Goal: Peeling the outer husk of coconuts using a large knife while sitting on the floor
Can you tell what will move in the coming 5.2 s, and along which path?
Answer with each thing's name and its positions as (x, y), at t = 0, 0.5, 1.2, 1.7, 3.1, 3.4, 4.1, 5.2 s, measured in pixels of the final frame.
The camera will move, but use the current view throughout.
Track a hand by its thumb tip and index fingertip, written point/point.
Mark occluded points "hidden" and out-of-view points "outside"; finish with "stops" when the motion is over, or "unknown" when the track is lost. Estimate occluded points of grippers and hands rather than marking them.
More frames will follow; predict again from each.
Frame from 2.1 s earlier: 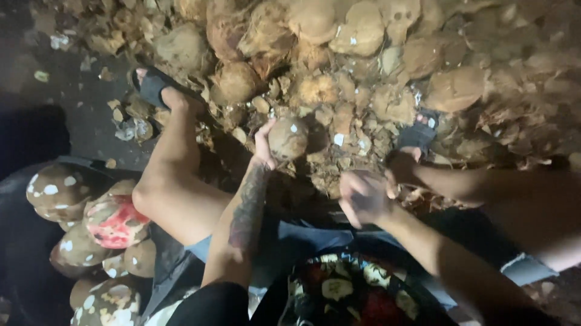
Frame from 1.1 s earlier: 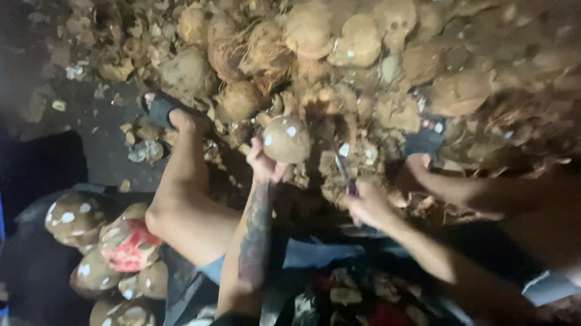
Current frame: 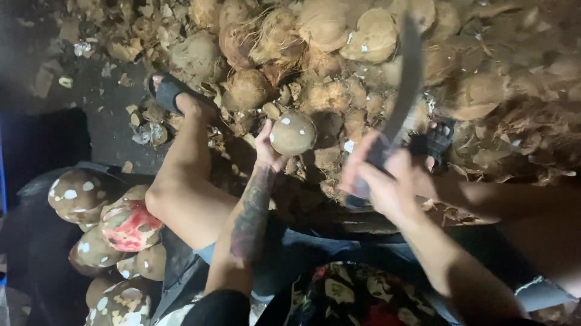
shelled brown coconut with white spots: (293, 133) (294, 134) (289, 139) (297, 150) (305, 143) (301, 148) (305, 144) (306, 142)
large curved knife: (401, 104) (337, 169) (344, 181) (328, 175) (345, 158) (326, 180) (342, 160) (339, 152)
left hand: (263, 121)/(284, 108) (280, 117)/(290, 120) (274, 117)/(288, 120) (296, 124)/(302, 129) (282, 127)/(300, 128) (288, 130)/(300, 133) (286, 118)/(305, 119) (293, 124)/(306, 124)
right hand: (352, 167)/(353, 159) (337, 202)/(344, 213) (341, 200)/(344, 200) (347, 203)/(343, 188) (346, 203)/(356, 202) (339, 209)/(338, 191) (342, 196)/(348, 198) (343, 195)/(348, 190)

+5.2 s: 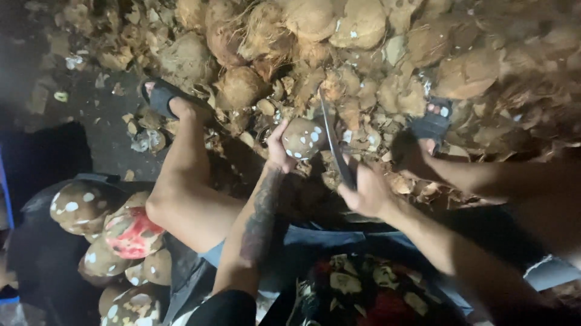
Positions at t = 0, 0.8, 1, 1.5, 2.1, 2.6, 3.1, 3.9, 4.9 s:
large curved knife: (335, 147) (350, 162) (335, 154) (324, 172) (329, 199) (338, 193) (345, 191) (348, 160) (346, 155)
right hand: (342, 189)/(348, 184) (347, 182)/(351, 183) (338, 195)/(344, 186) (331, 204)/(336, 196) (336, 213)/(339, 186) (335, 198)/(335, 181) (339, 195)/(344, 180) (343, 187)/(351, 193) (351, 181)/(356, 188)

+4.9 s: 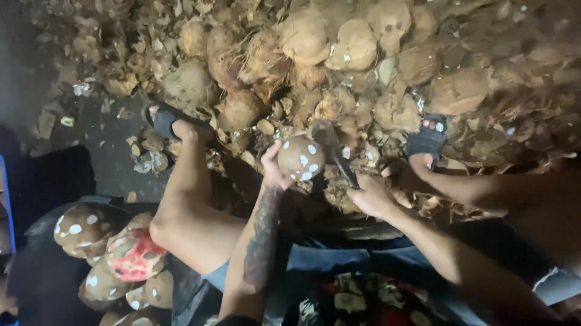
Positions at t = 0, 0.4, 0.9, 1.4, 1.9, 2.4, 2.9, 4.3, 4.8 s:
large curved knife: (343, 167) (362, 196) (326, 174) (348, 169) (349, 166) (352, 173) (348, 175) (327, 206) (342, 202)
right hand: (348, 192)/(354, 198) (352, 192)/(355, 202) (332, 198)/(335, 196) (348, 189)/(349, 190) (348, 188)/(351, 187) (344, 189)/(347, 189) (348, 200)/(349, 196) (332, 204)/(340, 206) (339, 209)/(339, 188)

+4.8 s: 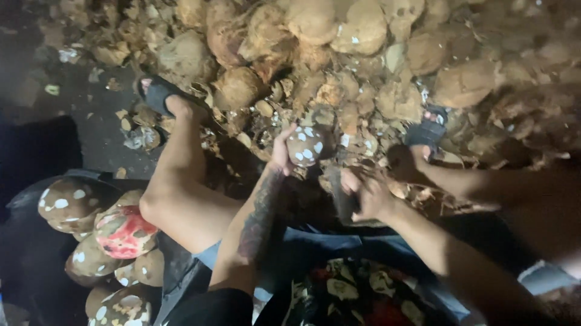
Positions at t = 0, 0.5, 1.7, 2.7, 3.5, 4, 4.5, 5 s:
shelled brown coconut with white spots: (304, 146) (306, 150) (297, 131) (300, 138) (285, 142) (280, 145) (299, 133) (34, 251)
large curved knife: (340, 195) (343, 184) (349, 165) (351, 172) (340, 157) (340, 157) (329, 178) (329, 178)
left hand: (296, 126)/(306, 129) (297, 129)/(309, 133) (276, 114)/(293, 112) (281, 122)/(296, 122) (270, 125)/(281, 126) (264, 126)/(274, 127) (251, 120)/(263, 104) outside
right hand: (338, 202)/(339, 181) (341, 183)/(349, 188) (346, 187)/(346, 191) (343, 190)/(349, 195) (352, 176)/(354, 155) (353, 166)/(365, 145) (283, 132)/(305, 113) (24, 242)/(35, 178)

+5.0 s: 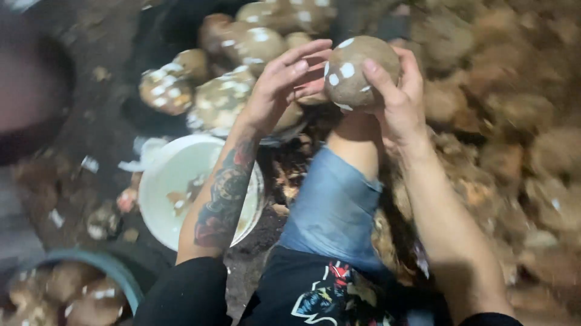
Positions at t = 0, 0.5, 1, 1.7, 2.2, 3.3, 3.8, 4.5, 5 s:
shelled brown coconut with white spots: (361, 73) (151, 46) (129, 59) (161, 80) (191, 100) stops
large curved knife: (387, 200) (387, 200) (387, 200) (387, 200) (387, 200) (492, 188) (512, 192) (548, 198) (458, 183)
coconut with fibrous husk: hidden hidden hidden hidden hidden hidden hidden (360, 177) (398, 170)
left hand: (305, 69)/(326, 45) (168, 47)/(150, 36) (153, 71)/(116, 44) (275, 18)/(269, 10) (393, 122)/(393, 122) (366, 167)/(360, 162) (351, 183)/(325, 180) (360, 163)/(357, 170) (388, 141)/(391, 152)
right hand: (374, 67)/(379, 47) (222, 52)/(219, 42) (231, 65)/(234, 63) (382, 63)/(381, 61) (450, 209)/(449, 207) (470, 216)/(480, 207) unknown

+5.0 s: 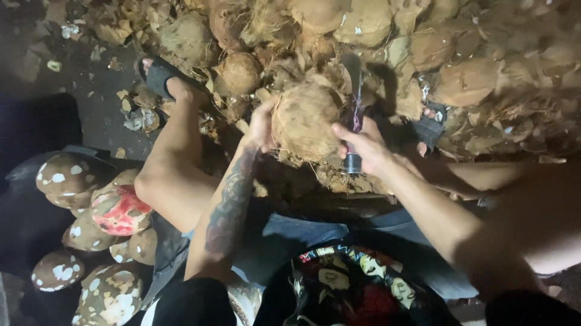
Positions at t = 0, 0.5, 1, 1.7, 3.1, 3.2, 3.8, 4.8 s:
large curved knife: (355, 104) (454, 69) (324, 149) (342, 116) (361, 118) (345, 133) (341, 155) (341, 155)
coconut with fibrous husk: (307, 122) (296, 123) (293, 114) (284, 112) (285, 113) (296, 138) (318, 142) (319, 101)
left hand: (277, 99)/(295, 101) (265, 100)/(293, 98) (261, 101)/(278, 97) (260, 103)/(278, 98) (251, 105)/(274, 103) (254, 107)/(275, 108) (287, 163)/(305, 109) (284, 92)/(315, 87)
right hand: (330, 125)/(341, 124) (375, 114)/(393, 113) (330, 171)/(337, 200) (337, 169)/(347, 197) (360, 155)/(367, 157) (349, 152)/(362, 145) (328, 109)/(331, 107) (387, 54)/(361, 63)

